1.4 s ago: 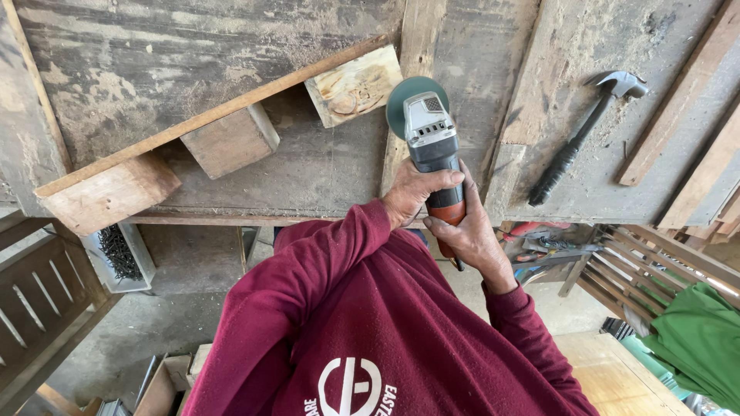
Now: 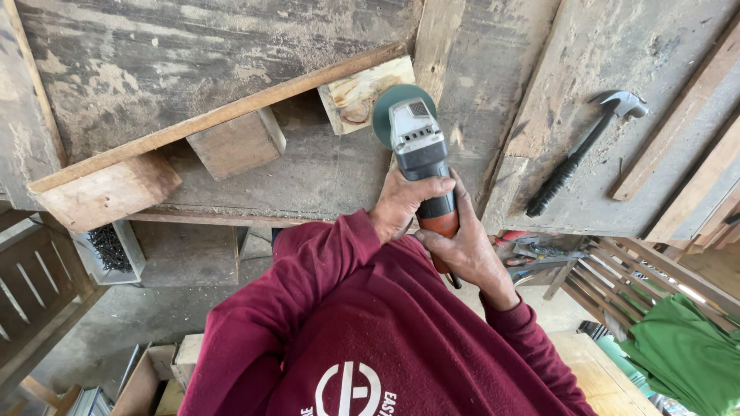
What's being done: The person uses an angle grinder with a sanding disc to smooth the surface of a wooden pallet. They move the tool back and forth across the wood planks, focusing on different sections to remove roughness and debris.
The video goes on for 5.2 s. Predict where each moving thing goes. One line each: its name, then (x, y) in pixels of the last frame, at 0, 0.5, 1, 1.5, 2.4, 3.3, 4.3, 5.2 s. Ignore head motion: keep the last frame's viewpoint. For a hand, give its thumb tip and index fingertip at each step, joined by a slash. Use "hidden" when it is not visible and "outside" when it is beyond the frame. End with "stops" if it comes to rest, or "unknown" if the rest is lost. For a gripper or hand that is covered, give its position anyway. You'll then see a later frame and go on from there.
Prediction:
angle grinder with green sanding disc: (421, 157) (420, 138) (423, 141) (394, 144) (364, 135) (371, 172) (435, 155) (351, 174)
left hand: (446, 180)/(442, 163) (452, 168)/(446, 157) (449, 167)/(446, 159) (421, 158)/(419, 150) (392, 169)/(394, 157) (396, 205)/(397, 187) (457, 187)/(457, 175) (378, 201)/(374, 193)
right hand: (420, 232)/(454, 168) (422, 224)/(447, 168) (420, 221)/(447, 168) (396, 217)/(422, 158) (380, 223)/(403, 154) (375, 251)/(405, 184) (419, 229)/(459, 173) (342, 247)/(385, 197)

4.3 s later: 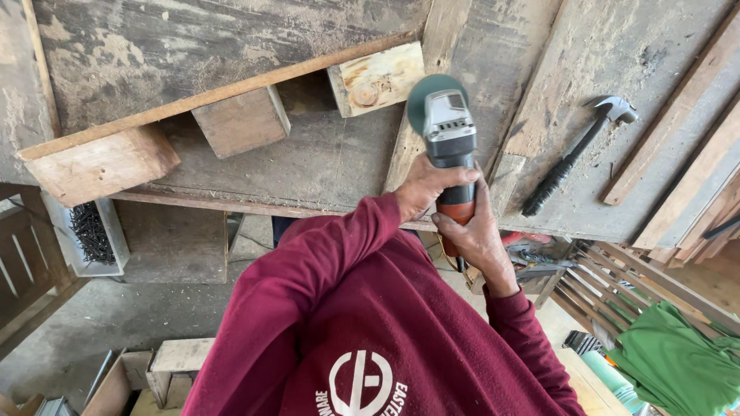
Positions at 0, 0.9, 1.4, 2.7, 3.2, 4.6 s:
angle grinder with green sanding disc: (451, 144) (370, 158) (338, 148) (337, 167) (345, 174) (364, 193)
left hand: (473, 175)/(471, 165) (397, 184)/(391, 179) (355, 181)/(357, 167) (350, 194)/(358, 178) (361, 201)/(366, 185) (383, 222)/(383, 207)
right hand: (434, 216)/(473, 163) (359, 230)/(402, 183) (316, 222)/(369, 179) (322, 235)/(368, 189) (326, 239)/(378, 198) (348, 259)/(390, 217)

